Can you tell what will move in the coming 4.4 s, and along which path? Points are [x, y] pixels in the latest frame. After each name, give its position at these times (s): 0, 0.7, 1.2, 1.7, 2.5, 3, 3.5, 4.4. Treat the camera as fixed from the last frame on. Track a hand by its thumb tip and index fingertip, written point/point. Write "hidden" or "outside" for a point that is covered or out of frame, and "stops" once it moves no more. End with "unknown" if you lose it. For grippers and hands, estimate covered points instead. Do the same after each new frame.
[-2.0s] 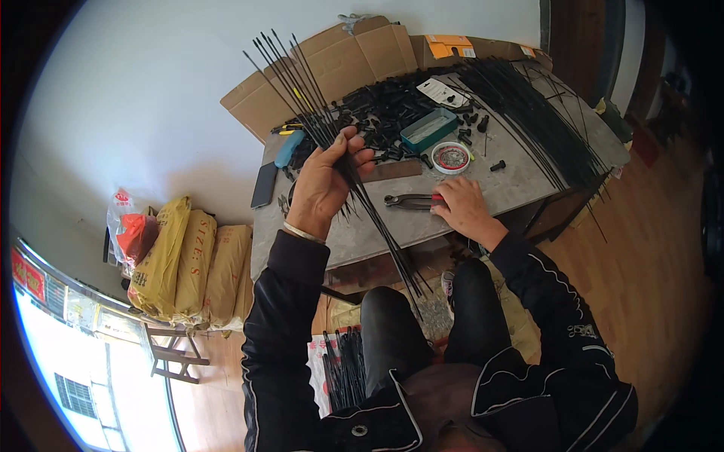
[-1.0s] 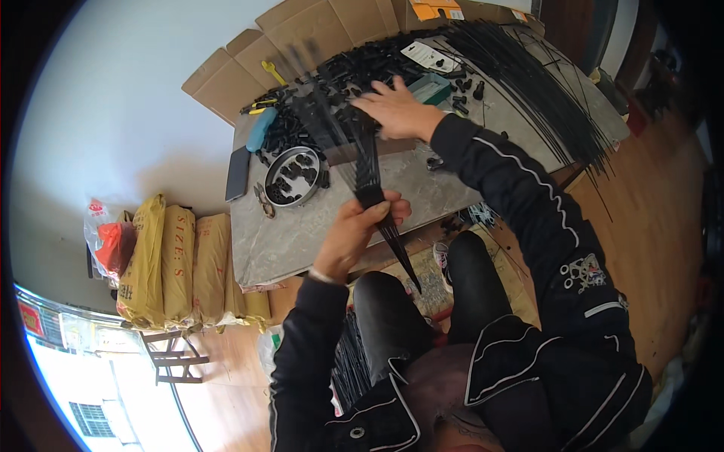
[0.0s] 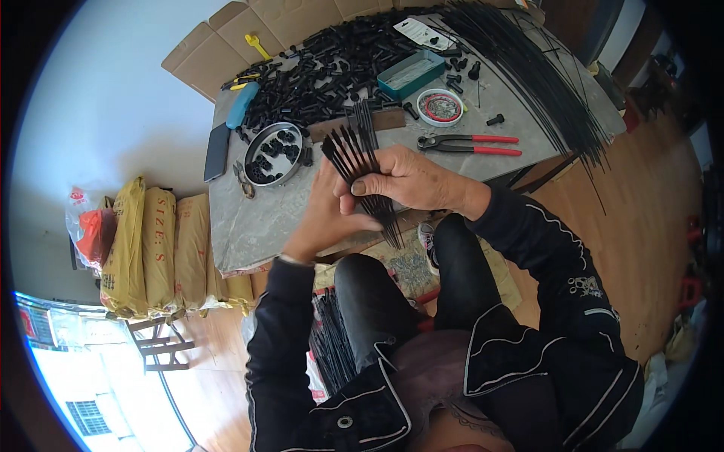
thin metal wire: hidden hidden hidden [383, 133] [395, 128] [374, 128] [353, 129] hidden
left hand: [378, 231]/[364, 169] [364, 153]/[371, 138] [359, 149]/[369, 137] [361, 145]/[370, 134] [388, 148]/[396, 133] [392, 170]/[381, 126] [374, 172]/[359, 128] [401, 220]/[391, 166]
right hand: [354, 191]/[341, 196] [408, 74]/[407, 72] [405, 58]/[405, 55] [405, 132]/[389, 124] [423, 132]/[404, 124] [394, 131]/[391, 119] [363, 143]/[371, 122] [348, 107]/[346, 109]

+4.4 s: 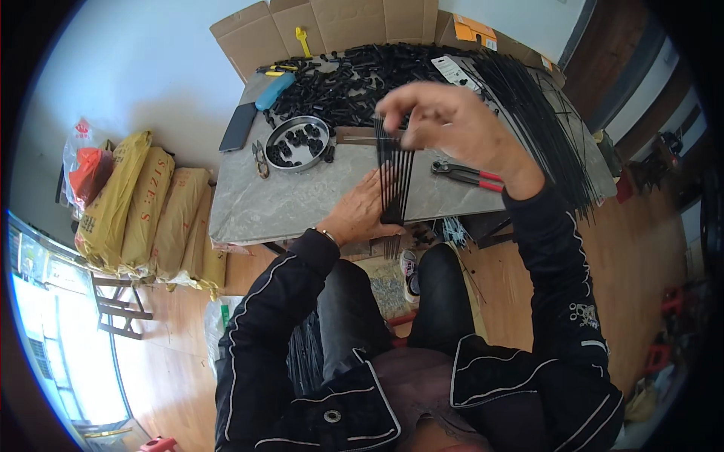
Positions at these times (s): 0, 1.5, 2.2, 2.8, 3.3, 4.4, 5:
thin metal wire: hidden [448, 118] [414, 135] [355, 186] [355, 188] hidden hidden
right hand: [404, 112]/[398, 114] [386, 124]/[392, 121] [438, 102]/[441, 101] [412, 128]/[409, 129] [405, 127]/[404, 127] stops

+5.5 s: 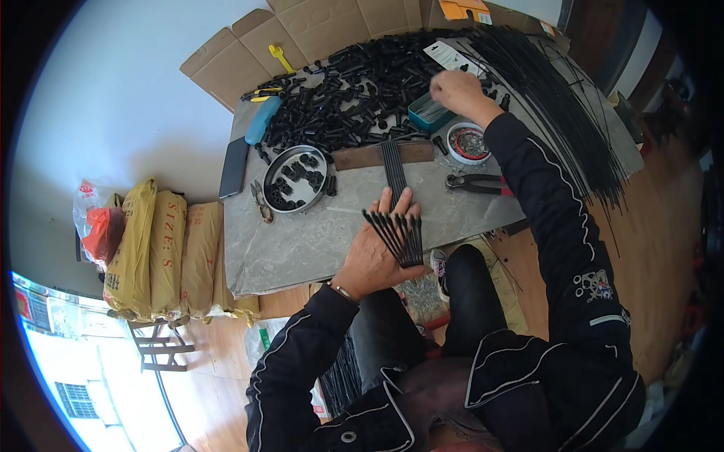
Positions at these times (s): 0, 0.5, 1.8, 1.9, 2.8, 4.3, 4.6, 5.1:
bundle of black umbrella ribs: [403, 232] [405, 245] hidden hidden hidden [415, 322] [426, 362] [424, 219]
thin metal wire: [393, 215] [387, 242] hidden hidden hidden hidden hidden hidden
thin metal wire: [393, 142] [404, 146] [409, 146] [409, 146] [402, 143] hidden hidden hidden
right hand: [433, 95]/[433, 88] [446, 98]/[443, 100] [447, 137]/[442, 137] [447, 137]/[442, 137] [428, 132]/[426, 133] [430, 335]/[430, 329] [445, 359]/[435, 346] [428, 347]/[429, 330]

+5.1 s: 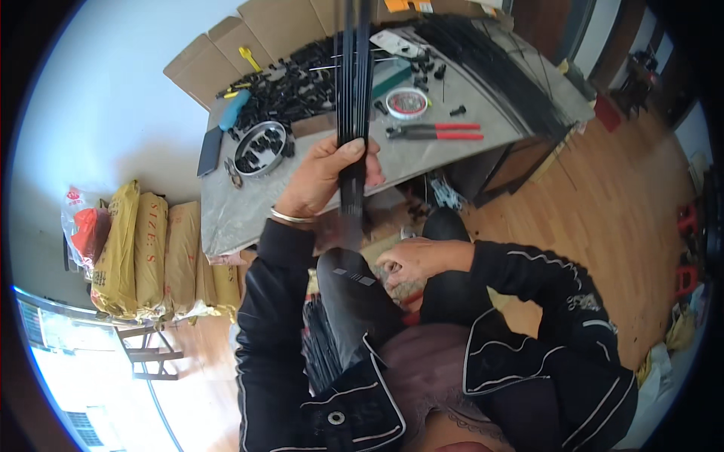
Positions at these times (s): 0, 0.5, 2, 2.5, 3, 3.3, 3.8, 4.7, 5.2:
bundle of black umbrella ribs: [353, 141] [362, 238] [397, 239] [405, 268] [410, 271] [405, 267] [409, 248] stops
thin metal wire: hidden [325, 214] [392, 221] [392, 222] [398, 218] [401, 216] [406, 213] stops
thin metal wire: hidden hidden [390, 214] [392, 214] [397, 211] [400, 210] [405, 208] stops
left hand: [360, 147]/[374, 155] [373, 245]/[382, 240] [391, 231]/[409, 231] [396, 229]/[408, 217] [403, 239]/[410, 223] [399, 242]/[409, 233] [281, 89]/[281, 94] [284, 64]/[289, 66] [285, 70]/[297, 67]
right hand: [390, 289]/[390, 275] [395, 313]/[399, 310] [514, 146]/[374, 198] [420, 211]/[424, 211] [444, 257]/[426, 251] [393, 258]/[380, 257] [398, 242]/[387, 243] [400, 233]/[390, 237] [402, 235]/[393, 239]

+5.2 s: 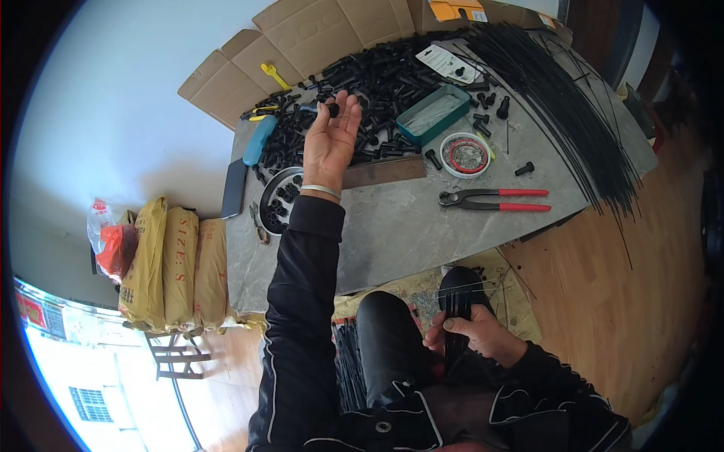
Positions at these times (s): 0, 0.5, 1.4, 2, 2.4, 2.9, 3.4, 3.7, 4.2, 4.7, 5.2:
bundle of black umbrella ribs: [456, 333] [458, 334] [441, 356] [439, 382] [443, 382] [444, 380] [442, 377] [437, 378] [439, 367] [437, 372] [432, 372]
thin metal wire: [458, 293] [462, 291] [450, 306] [443, 333] [450, 332] [451, 328] [446, 327] [444, 332] [447, 324] [438, 321] [431, 321]
thin metal wire: [458, 286] [462, 285] [444, 298] [439, 325] [446, 323] [447, 320] [443, 317] [439, 324] [440, 316] [431, 319] [423, 321]
long black plastic umbrella runner: [333, 110] [346, 162] [380, 290] [375, 327] [381, 328] [384, 323] [381, 322] [376, 325] [381, 338] [384, 346] [385, 351]
black plastic umbrella top notch: hidden hidden [414, 304] [409, 332] [417, 331] [422, 327] [417, 330] [413, 330] [413, 319] [411, 325] [405, 330]
left hand: [318, 104]/[333, 99] [371, 125]/[357, 128] [406, 290]/[410, 278] [395, 323]/[398, 310] [406, 321]/[409, 307] [412, 318]/[415, 305] [411, 319]/[412, 308] [400, 318]/[408, 305] [417, 339]/[414, 320] [412, 344]/[413, 323] [404, 347]/[408, 331]
right hand: [446, 321]/[436, 323] [448, 321]/[437, 323] [430, 333]/[419, 329] [430, 358]/[423, 352] [435, 357]/[425, 350] [436, 354]/[426, 347] [431, 353]/[422, 347] [425, 359]/[419, 350] [428, 355]/[423, 346] [425, 361]/[418, 360] [420, 362]/[411, 357]

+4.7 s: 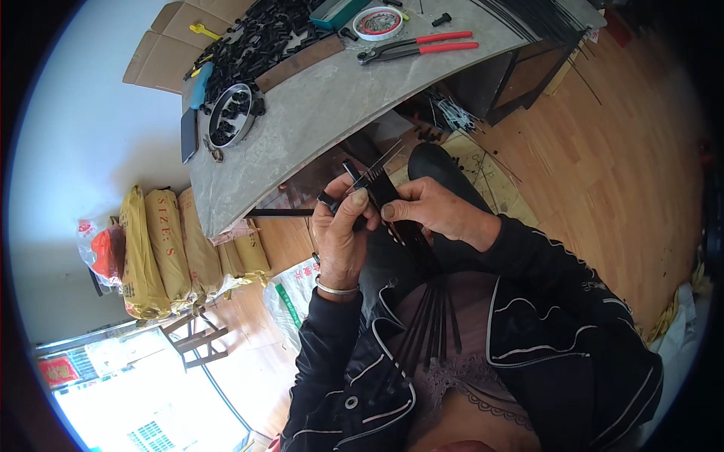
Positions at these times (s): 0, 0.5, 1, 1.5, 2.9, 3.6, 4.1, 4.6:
bundle of black umbrella ribs: [402, 226] [399, 231] [401, 235] [405, 241] [410, 238] [406, 236] stops
thin metal wire: [374, 164] [370, 172] [375, 176] [378, 182] hidden hidden hidden hidden
long black plastic umbrella runner: [333, 205] [335, 208] [336, 213] [338, 217] [343, 142] [352, 154] [343, 154] [346, 160]
black plastic umbrella top notch: [354, 174] [349, 179] [349, 184] [357, 192] hidden hidden hidden hidden
left hand: [360, 194]/[359, 175] [352, 197]/[354, 183] [351, 204]/[358, 187] [357, 214]/[359, 203] [320, 121]/[372, 131] [346, 146]/[358, 124] [338, 142]/[360, 127] [335, 150]/[362, 135]
right hand: [382, 211]/[377, 217] [379, 217]/[373, 220] [377, 227]/[375, 223] [379, 233]/[373, 231] [381, 209]/[378, 195] [377, 201]/[377, 194] stops

